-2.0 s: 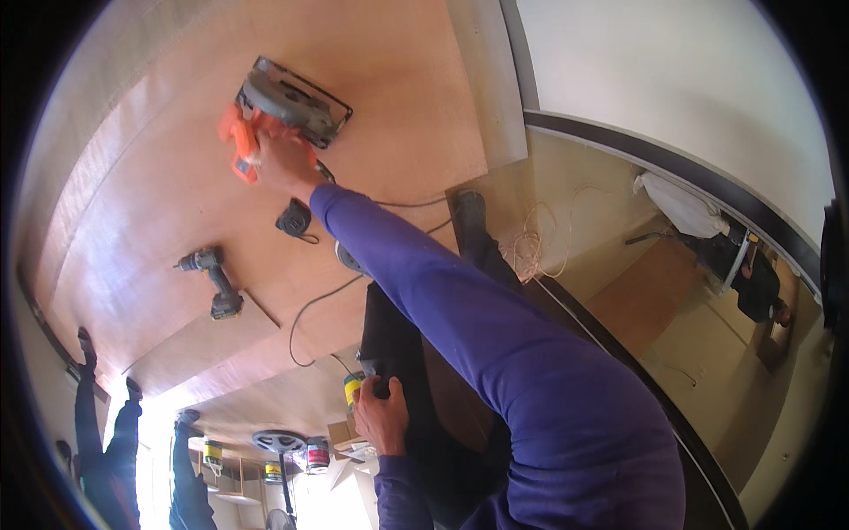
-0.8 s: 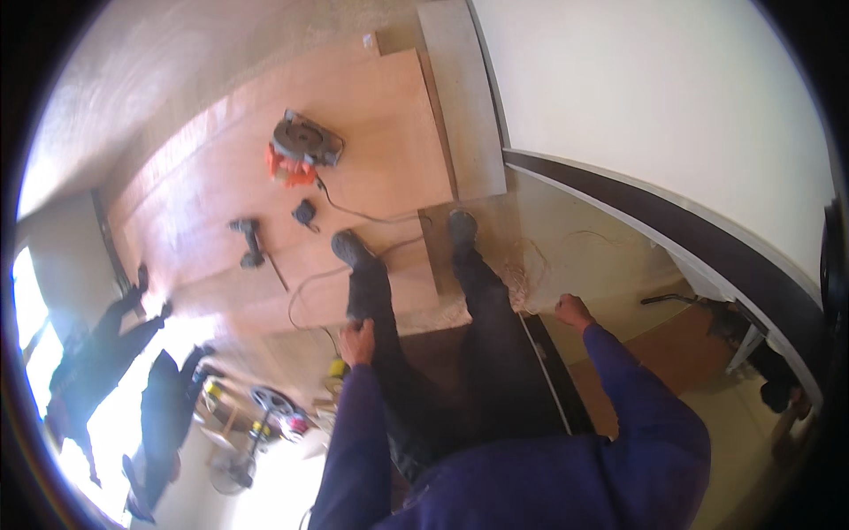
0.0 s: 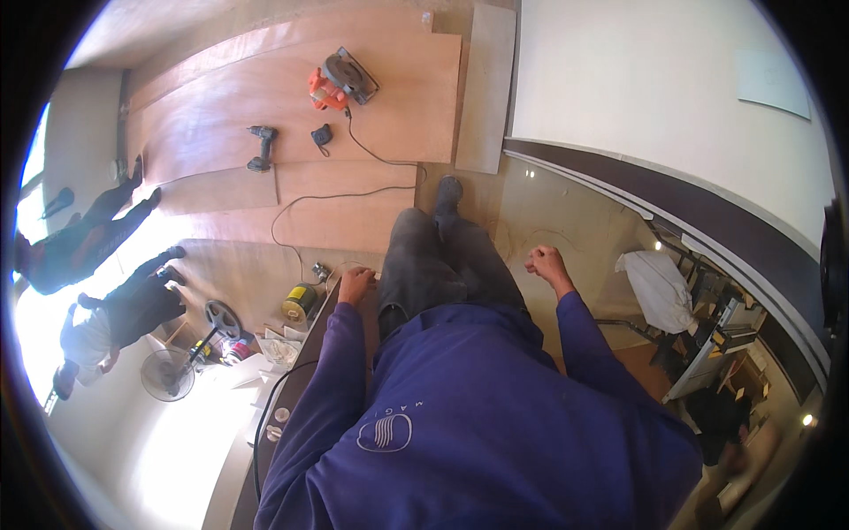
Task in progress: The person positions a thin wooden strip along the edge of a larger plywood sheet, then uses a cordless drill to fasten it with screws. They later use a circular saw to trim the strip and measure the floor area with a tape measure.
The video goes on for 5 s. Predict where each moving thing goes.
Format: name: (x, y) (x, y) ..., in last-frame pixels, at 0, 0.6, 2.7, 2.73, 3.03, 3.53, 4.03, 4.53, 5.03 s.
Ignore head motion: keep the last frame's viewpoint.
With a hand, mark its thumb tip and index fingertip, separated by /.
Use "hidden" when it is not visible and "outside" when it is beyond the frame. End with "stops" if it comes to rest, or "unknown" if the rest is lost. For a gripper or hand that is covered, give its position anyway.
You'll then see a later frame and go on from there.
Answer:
left hand: (371, 269)/(371, 269) (359, 263)/(362, 261) (353, 295)/(358, 292) (355, 294)/(359, 292) (369, 277)/(372, 275) (408, 287)/(409, 283) (345, 220)/(353, 221) (272, 185)/(282, 189) (268, 175)/(280, 181)
right hand: (532, 250)/(528, 256) (526, 238)/(522, 242) (523, 256)/(523, 259) (525, 248)/(524, 252) (540, 207)/(537, 212) (553, 223)/(555, 223) (530, 174)/(531, 182) (459, 62)/(458, 75) (498, 91)/(502, 99)

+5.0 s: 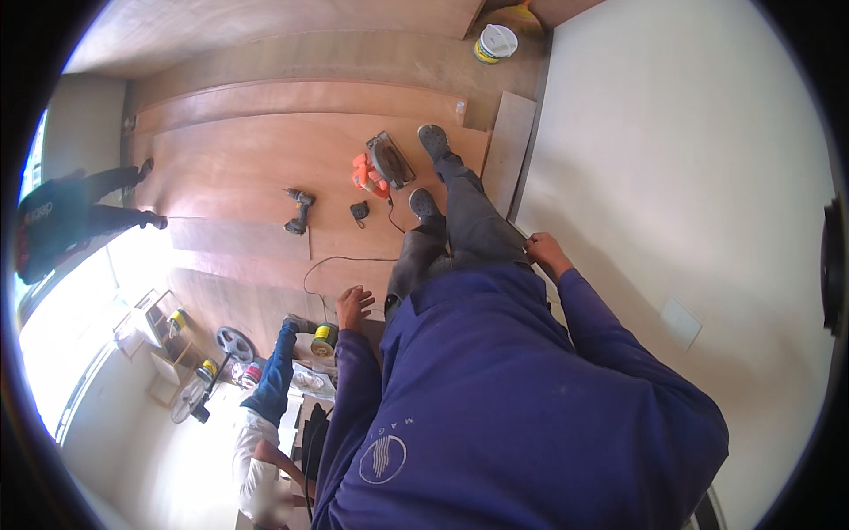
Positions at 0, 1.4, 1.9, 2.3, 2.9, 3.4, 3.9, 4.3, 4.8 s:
orange circular saw: (381, 167) (381, 167) (381, 167) (381, 167) (381, 167) (381, 167) (382, 172) (361, 223) (334, 260)
left hand: (358, 287)/(361, 286) (322, 170)/(328, 169) (300, 146)/(307, 144) (290, 127)/(296, 149) unknown
right hand: (526, 247)/(527, 249) (409, 20)/(414, 26) outside (191, 35)/(200, 34) (166, 130)/(180, 132) (269, 31)/(271, 26) (256, 68)/(261, 58) (234, 78)/(237, 71) (242, 104)/(246, 96)

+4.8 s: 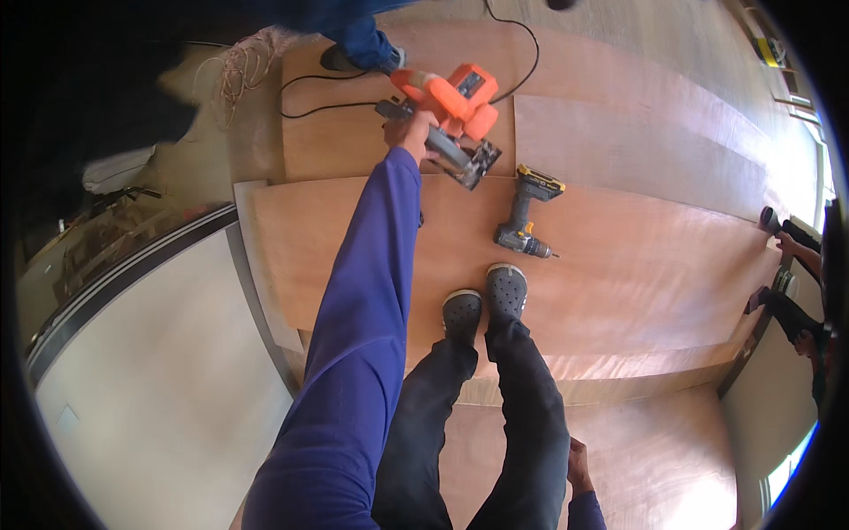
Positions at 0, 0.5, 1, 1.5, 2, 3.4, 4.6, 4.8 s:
orange circular saw: (444, 119) (461, 103) stops
black tape measure with green blade: (404, 218) (404, 218) (424, 233) outside outside (663, 508) (700, 459) (702, 452)
left hand: (437, 119)/(426, 120) (448, 124)/(436, 136) (441, 243)/(416, 227) outside/(477, 508) outside/(450, 527) (533, 446)/(538, 447) (567, 487)/(566, 482) (577, 482)/(577, 478)
right hand: (563, 440)/(553, 446) (543, 444)/(535, 449) (570, 407)/(563, 408) outside/(496, 499) outside (656, 513)/(662, 499) (693, 456)/(697, 446) (693, 452)/(698, 440)

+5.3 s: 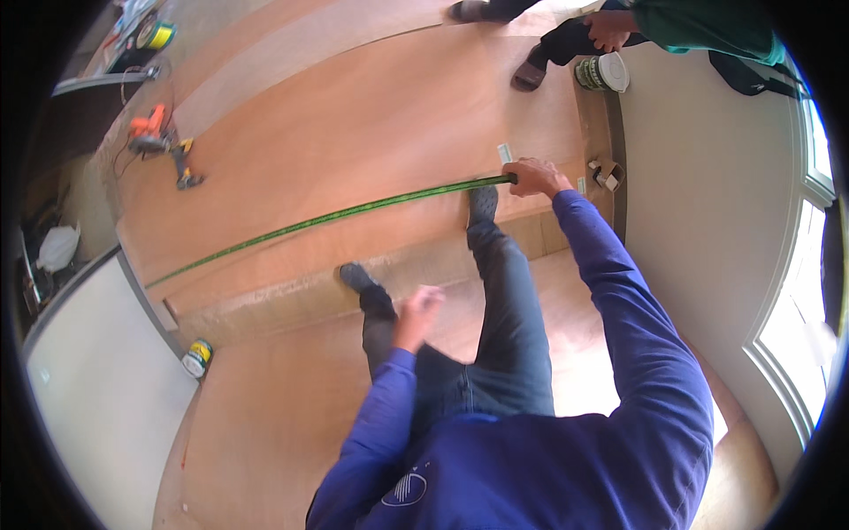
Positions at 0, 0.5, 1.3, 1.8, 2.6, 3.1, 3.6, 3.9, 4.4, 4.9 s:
black tape measure with green blade: (519, 178) (535, 140) (523, 135) stops
left hand: (440, 297)/(440, 293) (562, 274)/(561, 266) (572, 262)/(573, 254) stops
right hand: (514, 189)/(507, 177) (534, 131)/(533, 128) (522, 135)/(521, 132) stops

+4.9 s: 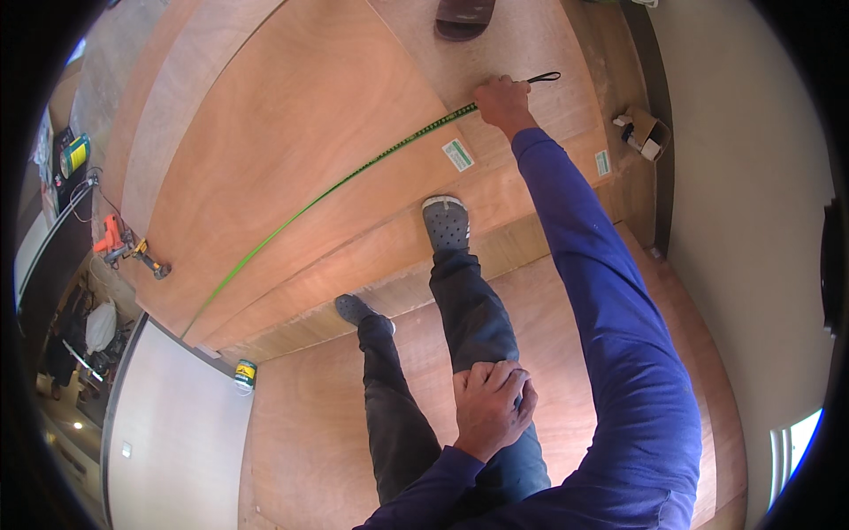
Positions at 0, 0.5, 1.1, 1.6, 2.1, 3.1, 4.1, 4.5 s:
black tape measure with green blade: (491, 101) (492, 101) (498, 102) (528, 109) (607, 292) hidden hidden hidden
left hand: (530, 386)/(527, 378) (530, 384)/(529, 377) (526, 385)/(521, 382) (505, 387)/(503, 385) (308, 379)/(315, 368) (164, 373)/(163, 368) (124, 313)/(124, 307) (112, 303)/(121, 295)
right hand: (487, 103)/(489, 96) (491, 102)/(490, 96) (496, 106)/(496, 98) (525, 115)/(522, 110) (572, 272)/(591, 243) unknown

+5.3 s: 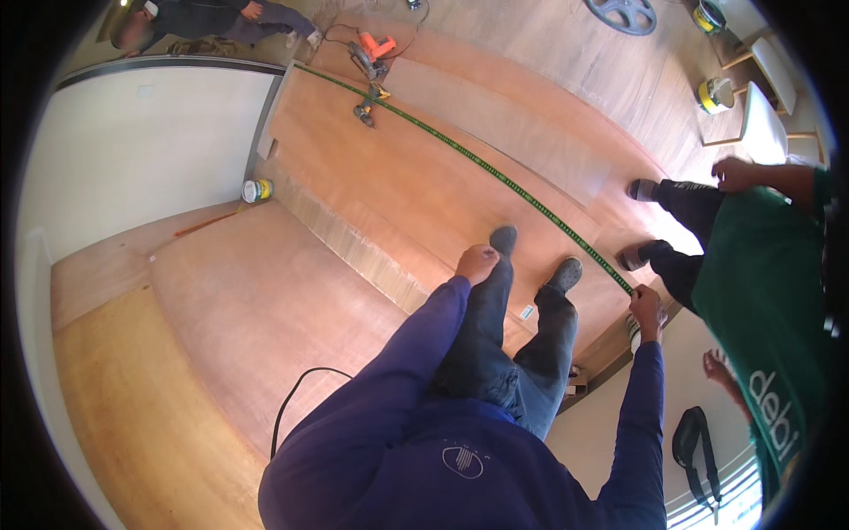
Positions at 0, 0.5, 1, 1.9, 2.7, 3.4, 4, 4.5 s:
black tape measure with green blade: (638, 298) (627, 278) (620, 257) (618, 257) (617, 265) (621, 338) hidden hidden
left hand: (497, 252)/(495, 256) (537, 256)/(535, 255) (565, 213)/(563, 202) (564, 217)/(562, 208) (564, 214)/(562, 205) (453, 274)/(455, 279) (404, 141)/(412, 141) (414, 114)/(422, 115)
right hand: (636, 293)/(635, 293) (624, 275)/(624, 276) (618, 253)/(618, 252) (623, 256)/(623, 254) (620, 266)/(620, 265) (603, 346)/(612, 331) (606, 375)/(619, 356) (591, 242)/(598, 238)

